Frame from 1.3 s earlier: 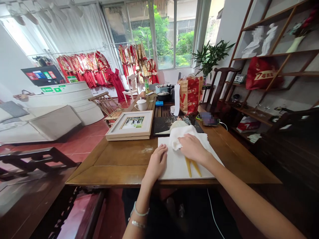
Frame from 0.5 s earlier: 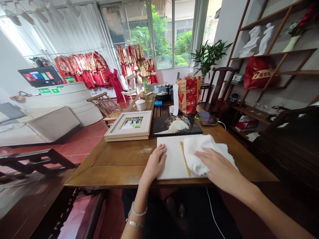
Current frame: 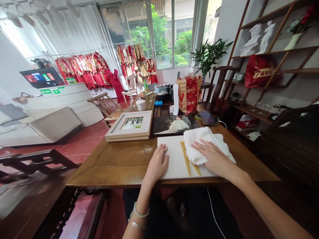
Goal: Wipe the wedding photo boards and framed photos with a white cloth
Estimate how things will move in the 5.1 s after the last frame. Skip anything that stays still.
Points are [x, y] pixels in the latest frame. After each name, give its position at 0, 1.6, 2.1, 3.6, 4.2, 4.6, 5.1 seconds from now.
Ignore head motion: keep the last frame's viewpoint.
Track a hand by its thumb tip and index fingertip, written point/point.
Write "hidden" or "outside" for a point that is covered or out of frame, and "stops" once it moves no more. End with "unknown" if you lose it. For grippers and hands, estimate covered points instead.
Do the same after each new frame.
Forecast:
white cloth: [205, 146] hidden [207, 147] [197, 139] [197, 170] [192, 138] [196, 174]

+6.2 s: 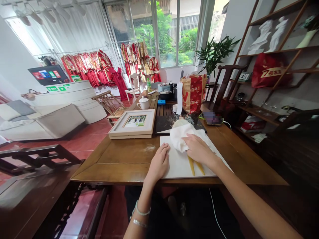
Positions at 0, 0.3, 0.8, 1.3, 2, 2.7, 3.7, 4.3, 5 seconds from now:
white cloth: [184, 137] [192, 162] [212, 153] [203, 155] [208, 137] [220, 159] [203, 149] [193, 164] [181, 163]
left hand: [167, 154]/[172, 148] [168, 153]/[174, 149] [167, 154]/[171, 148] [167, 154]/[172, 148] [167, 154]/[172, 148] [168, 154]/[172, 148] [167, 154]/[172, 148] [167, 152]/[172, 147] [162, 148]/[157, 139]
right hand: [189, 148]/[180, 144] [184, 179]/[172, 163] [200, 161]/[191, 147] [207, 174]/[183, 161] [211, 150]/[196, 137] [226, 172]/[207, 159] [212, 160]/[195, 151] [198, 182]/[176, 164] [175, 180]/[159, 161]

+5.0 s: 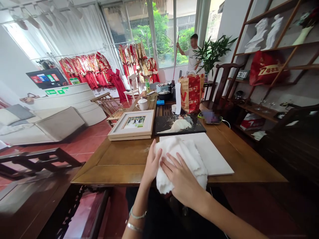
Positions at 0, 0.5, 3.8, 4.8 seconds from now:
white cloth: [180, 163] [141, 163] [127, 158] [127, 158]
white wedding photo board with yellow stand: [194, 155] [194, 155] [208, 151] [205, 153]
left hand: [161, 149]/[156, 140] [126, 157]/[117, 152] [179, 157]/[169, 148] [181, 155]/[174, 145]
right hand: [175, 180]/[159, 162] [197, 179]/[193, 155] unknown

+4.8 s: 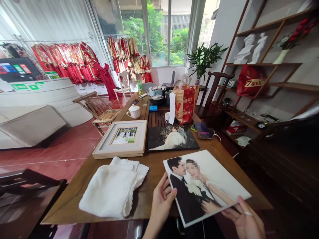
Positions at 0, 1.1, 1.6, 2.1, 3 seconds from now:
white wedding photo board with yellow stand: [202, 185] [207, 183] [209, 186] [193, 152] hidden
left hand: [178, 189]/[169, 169] [179, 186]/[173, 174] [180, 189]/[166, 173] [160, 184]/[159, 171] [164, 192]/[167, 187]
right hand: [231, 195]/[227, 191] [233, 176]/[232, 183] [230, 181]/[228, 182] [214, 152]/[216, 152] unknown

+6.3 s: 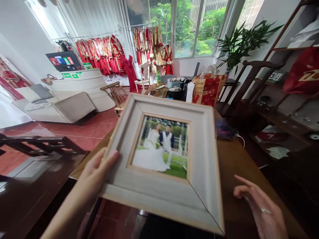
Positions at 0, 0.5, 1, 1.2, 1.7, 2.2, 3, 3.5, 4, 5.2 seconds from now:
white cloth: [123, 163] [123, 163] [123, 163] [123, 163] [123, 163] [120, 168] [236, 217] [260, 214] hidden [235, 209]
framed wedding photo on green lawn: [162, 147] [197, 191] [188, 182] [188, 181] [188, 181] [183, 180] [183, 180] [185, 177] [188, 173] [185, 170]
left hand: [120, 151]/[118, 152] [163, 195]/[159, 202] [156, 187]/[150, 197] [155, 190]/[149, 199] [110, 171]/[88, 169] [107, 167]/[103, 159] [203, 187]/[196, 159] [156, 171]/[160, 158] [160, 174]/[164, 161] [160, 172]/[163, 156]
right hand: [247, 186]/[233, 180] [229, 191]/[227, 185] [217, 179]/[221, 184] [217, 177]/[221, 184] [221, 183]/[224, 178] [187, 215]/[188, 197] [236, 235]/[219, 203] [286, 221]/[255, 199] unknown

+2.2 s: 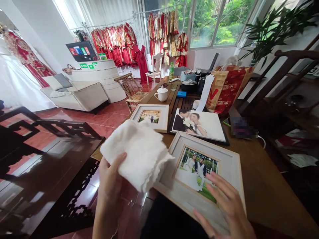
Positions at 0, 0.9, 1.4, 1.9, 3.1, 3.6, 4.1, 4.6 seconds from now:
white cloth: [137, 154] [252, 214] [275, 215] hidden [249, 207] [236, 160] [246, 201] [223, 164]
framed wedding photo on green lawn: [198, 174] [198, 174] [197, 171] [200, 167] [197, 164] stops
left hand: [127, 152]/[122, 144] [225, 181]/[216, 154] [169, 161]/[173, 150] [173, 165]/[177, 153] [173, 162]/[176, 148] [174, 163]/[182, 154] stops
right hand: [201, 204]/[207, 187] [253, 229]/[235, 198] [310, 226]/[272, 200] unknown

